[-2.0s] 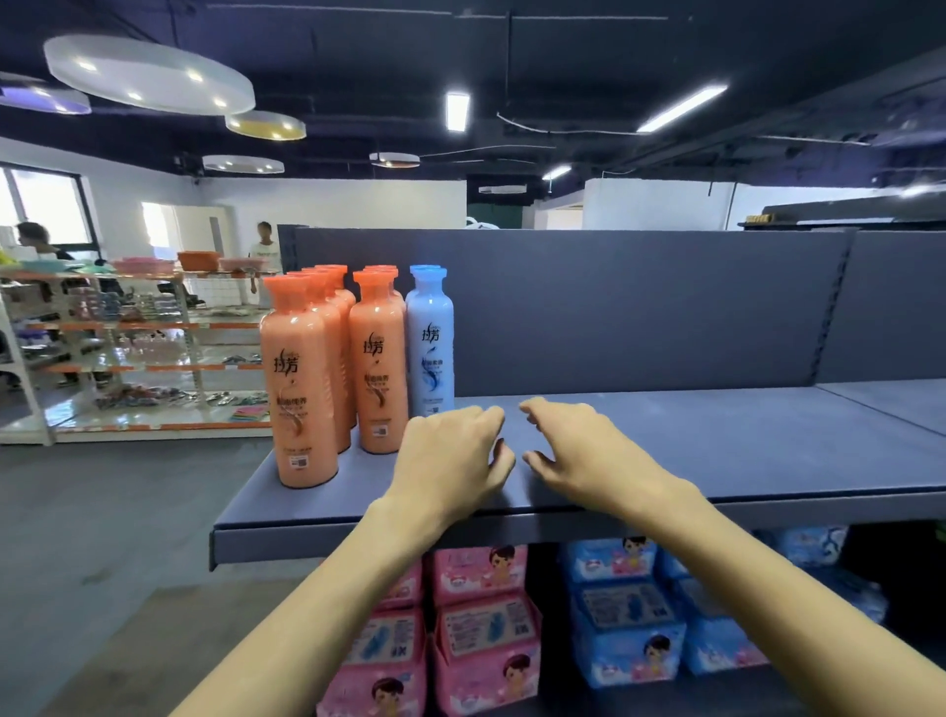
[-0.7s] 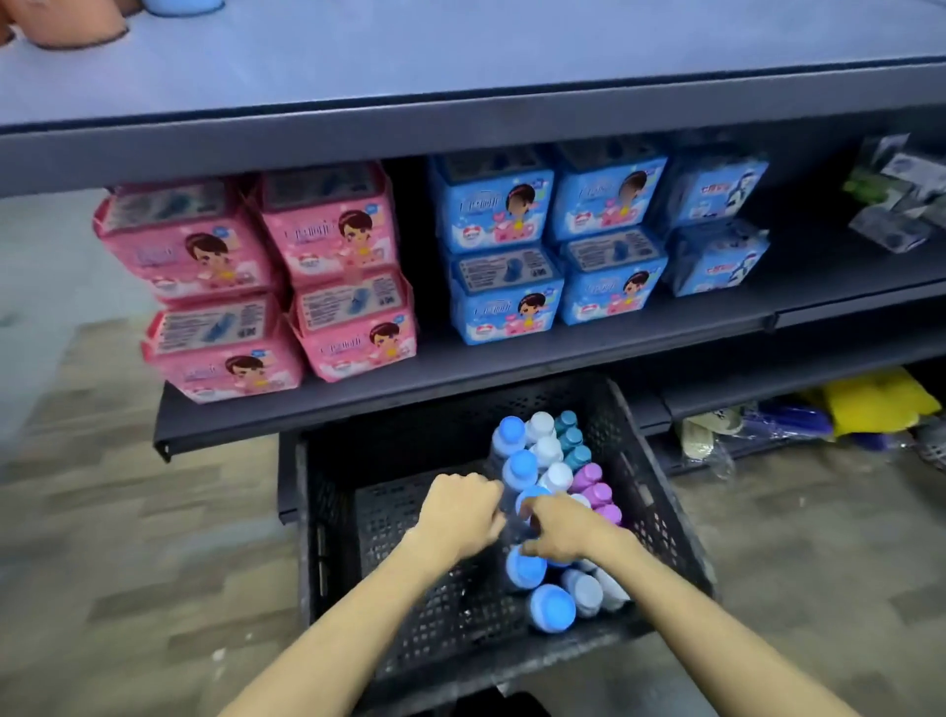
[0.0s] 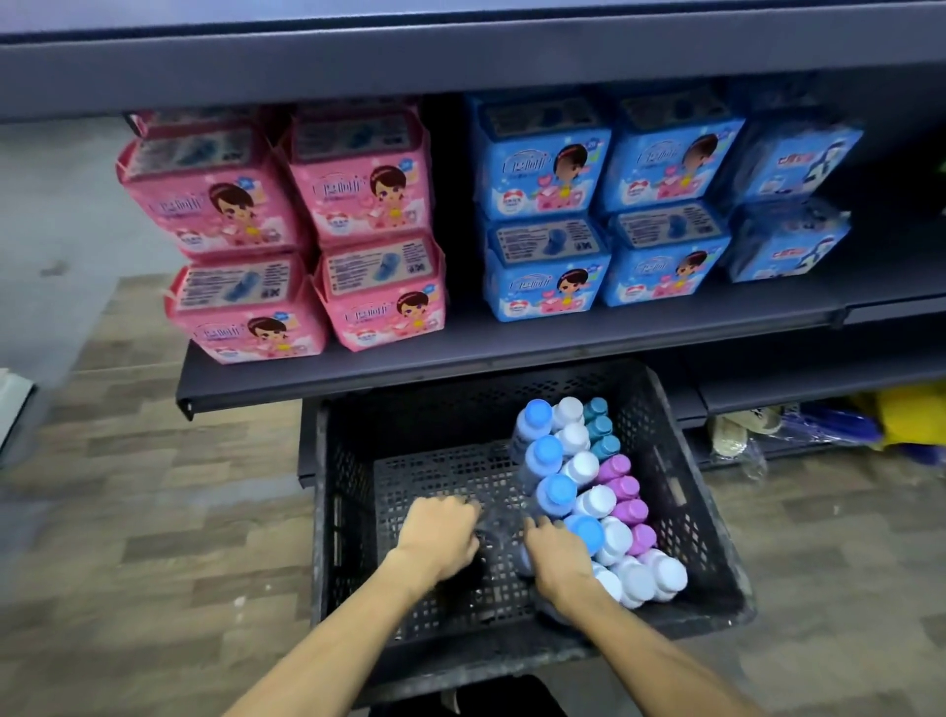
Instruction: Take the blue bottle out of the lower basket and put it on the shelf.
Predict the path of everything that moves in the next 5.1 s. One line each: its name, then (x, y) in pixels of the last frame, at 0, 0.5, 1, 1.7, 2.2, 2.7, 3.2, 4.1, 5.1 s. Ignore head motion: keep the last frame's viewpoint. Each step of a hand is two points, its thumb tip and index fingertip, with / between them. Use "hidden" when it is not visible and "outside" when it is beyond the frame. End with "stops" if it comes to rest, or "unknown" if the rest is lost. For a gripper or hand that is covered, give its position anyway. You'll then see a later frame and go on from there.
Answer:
blue shampoo bottle: (529, 559) (504, 504) (459, 367) outside outside outside outside outside outside
left hand: (473, 526)/(470, 512) (442, 478)/(436, 466) (394, 352)/(386, 344) outside outside outside outside outside (560, 460)/(552, 447)
right hand: (555, 555)/(536, 517) (515, 518)/(527, 474) (453, 371)/(475, 305) unknown

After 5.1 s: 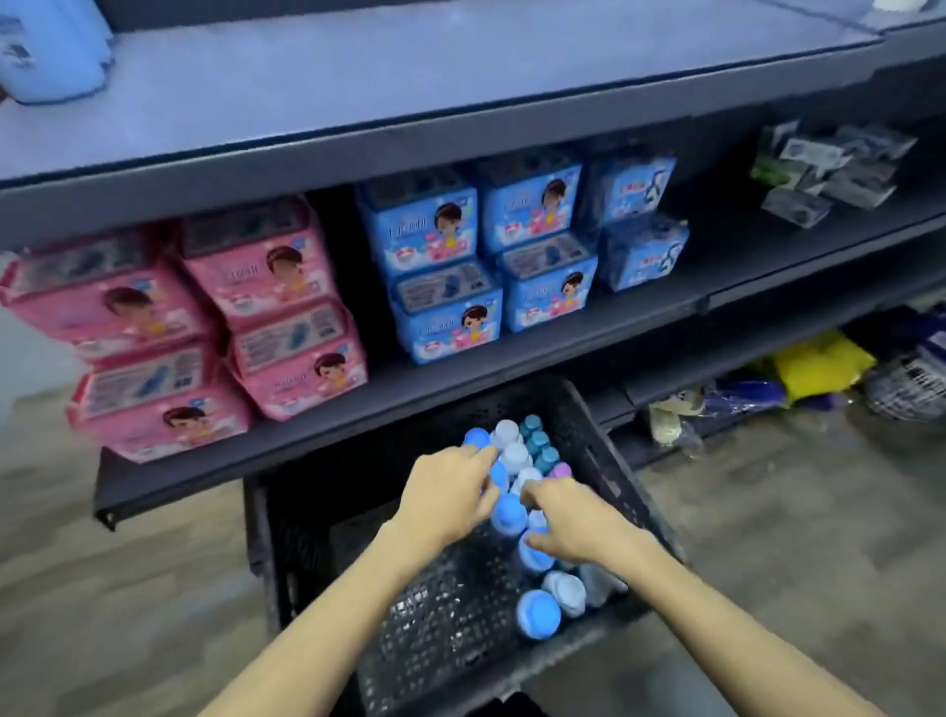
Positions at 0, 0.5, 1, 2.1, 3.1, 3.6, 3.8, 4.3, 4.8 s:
blue shampoo bottle: (537, 614) (503, 611) (474, 608) (219, 296) outside outside outside outside outside
left hand: (493, 481)/(484, 471) (473, 600)/(467, 586) (437, 621)/(429, 607) (221, 331)/(227, 322) outside outside outside outside outside
right hand: (526, 535)/(527, 503) (527, 596)/(518, 589) (486, 623)/(481, 586) (178, 244)/(241, 200) outside outside outside outside/(36, 66) outside/(84, 54)

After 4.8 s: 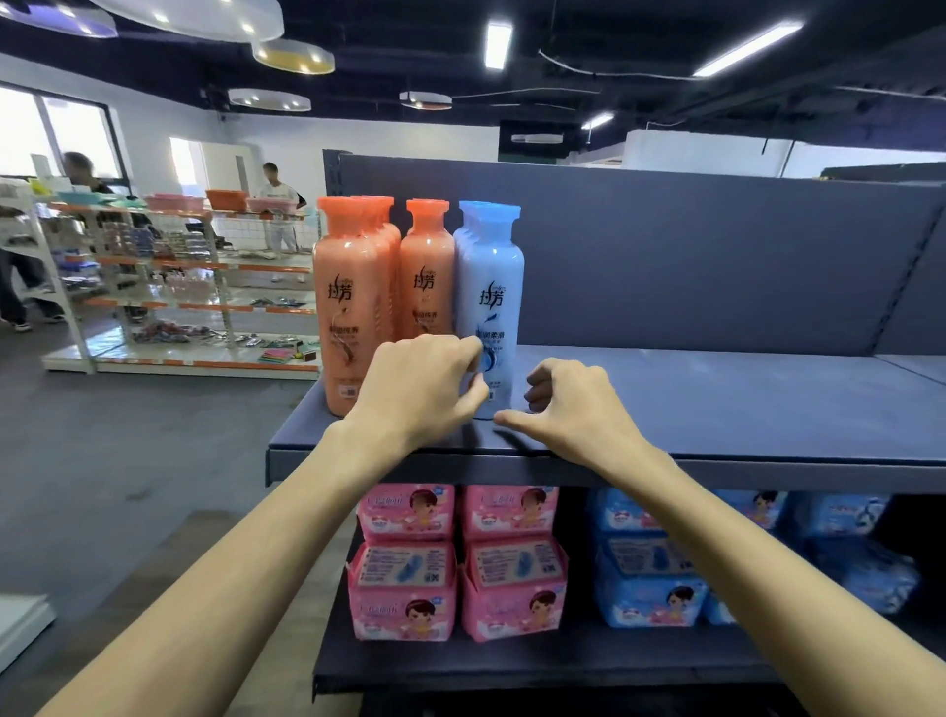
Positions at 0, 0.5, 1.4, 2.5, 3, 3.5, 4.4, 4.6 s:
blue shampoo bottle: hidden hidden outside outside outside (711, 667) (654, 369) (629, 345)
left hand: (481, 371)/(463, 372) (629, 444)/(614, 437) outside outside outside (644, 665)/(633, 657) (574, 391)/(567, 385) (568, 372)/(557, 368)
right hand: (493, 416)/(530, 389) (639, 491)/(653, 461) outside outside outside (705, 614)/(721, 599) (651, 241)/(688, 276) (626, 223)/(665, 254)

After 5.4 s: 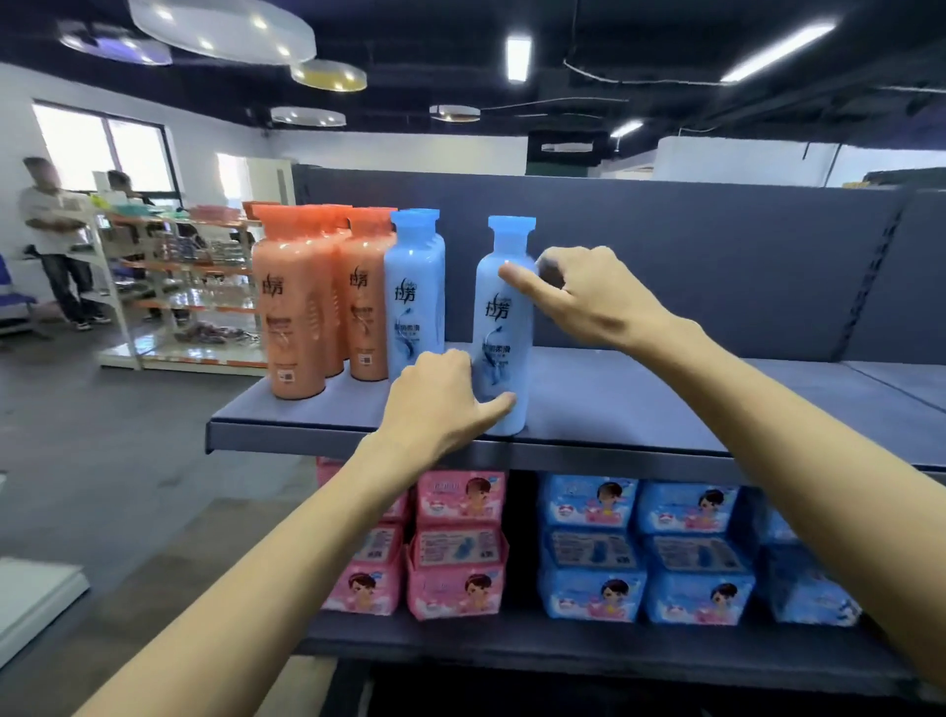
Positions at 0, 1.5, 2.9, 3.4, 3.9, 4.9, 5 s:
blue shampoo bottle: (503, 327) (469, 282) (457, 281) (452, 300) stops
left hand: (513, 394)/(462, 390) (494, 333)/(464, 325) (474, 332)/(454, 321) (492, 346)/(486, 342) (514, 344)/(503, 337) outside/(627, 715) outside
right hand: (504, 267)/(546, 297) (541, 334)/(548, 329) (539, 353)/(539, 346) (549, 350)/(546, 349) (562, 359)/(558, 350) outside/(677, 691) outside

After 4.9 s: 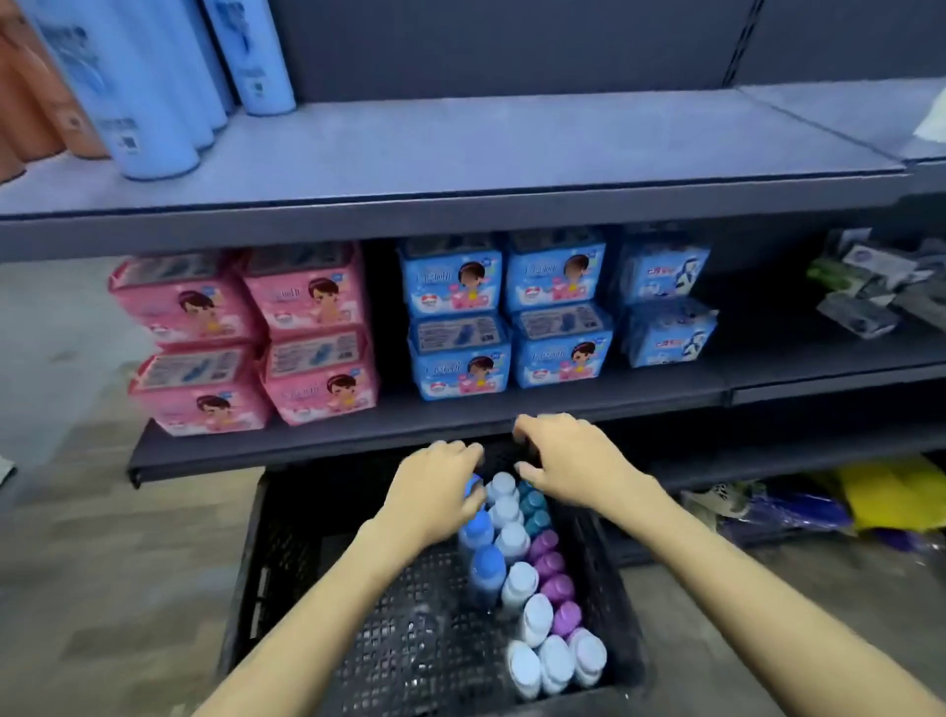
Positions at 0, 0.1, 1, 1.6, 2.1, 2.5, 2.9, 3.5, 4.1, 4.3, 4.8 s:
blue shampoo bottle: (486, 577) (486, 577) (470, 573) (440, 495) (376, 349) (294, 196) outside outside outside outside outside
left hand: (484, 479)/(475, 462) (471, 521)/(465, 507) (441, 604)/(433, 588) (427, 494)/(418, 483) (379, 370)/(371, 359) (333, 238)/(317, 236) (258, 50)/(249, 53) (223, 30)/(218, 37) (192, 107)/(183, 112) (167, 100)/(163, 107) (177, 72)/(162, 84)
right hand: (516, 461)/(522, 436) (514, 504)/(517, 481) (487, 584)/(479, 551) (461, 503)/(462, 452) (416, 354)/(425, 306) (367, 190)/(359, 138) outside outside (321, 138)/(365, 79) (295, 128)/(326, 75) (246, 107)/(279, 67)

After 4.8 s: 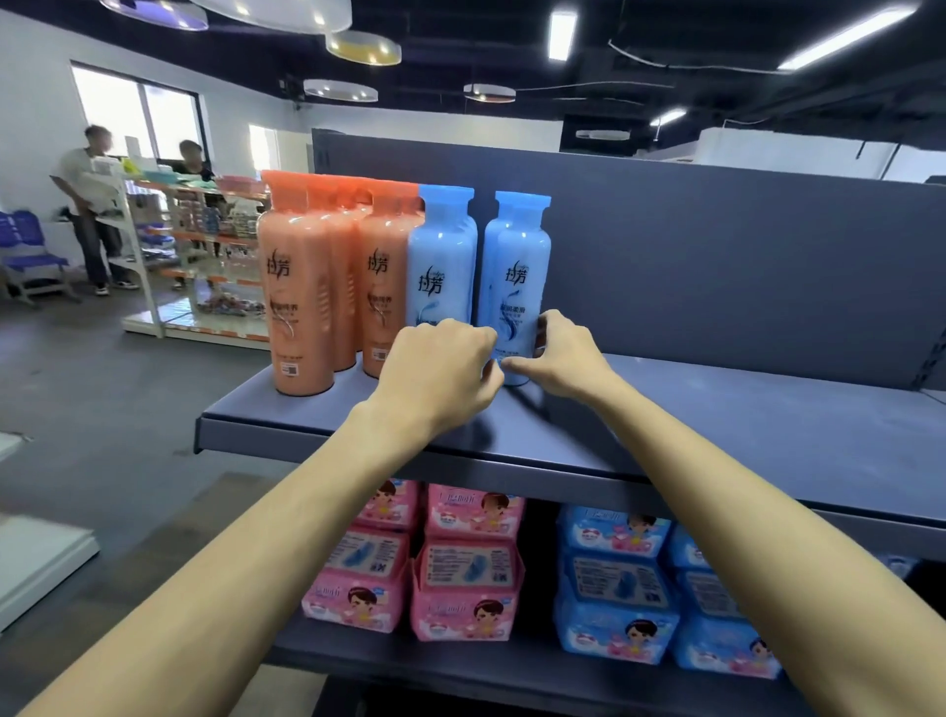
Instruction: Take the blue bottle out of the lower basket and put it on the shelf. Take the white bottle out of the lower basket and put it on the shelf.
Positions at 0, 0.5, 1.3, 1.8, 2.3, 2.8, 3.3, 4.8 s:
white bottle: outside outside outside outside outside outside outside (614, 677)
left hand: (493, 356)/(475, 358) (487, 354)/(466, 360) (527, 379)/(506, 378) (617, 567)/(589, 569) outside outside outside (543, 695)/(535, 670)
right hand: (503, 362)/(531, 335) (490, 349)/(515, 335) (559, 385)/(585, 346) (661, 585)/(656, 526) outside outside outside outside/(617, 694)

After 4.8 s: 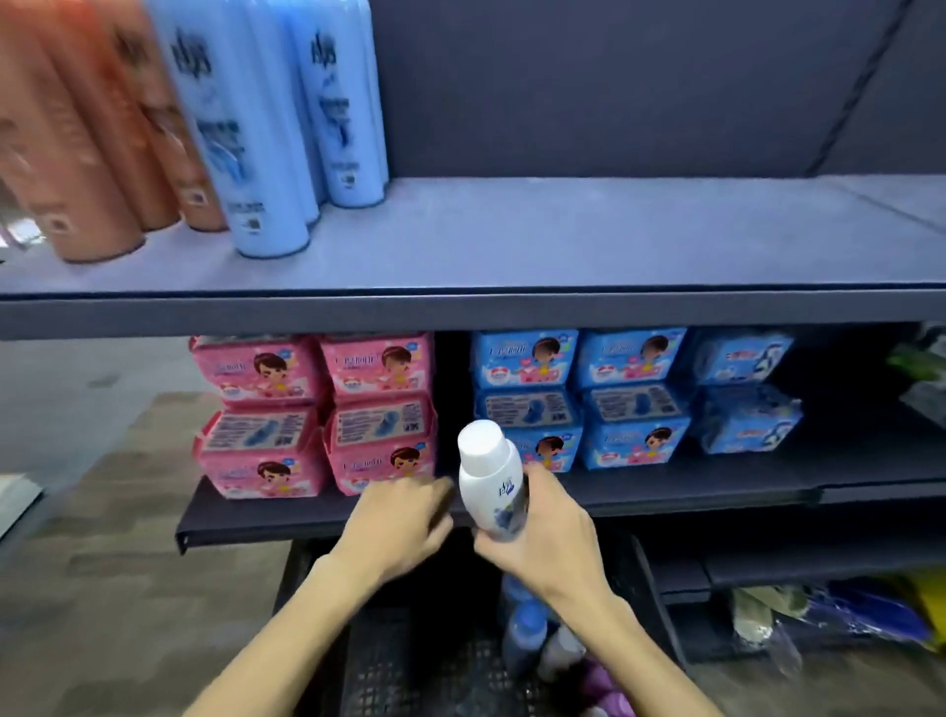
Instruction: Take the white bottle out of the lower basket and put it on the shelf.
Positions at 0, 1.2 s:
white bottle: (492, 482) (414, 85)
left hand: (451, 513)/(445, 496) (344, 216)/(327, 217)
right hand: (477, 538)/(515, 498) (392, 165)/(461, 133)

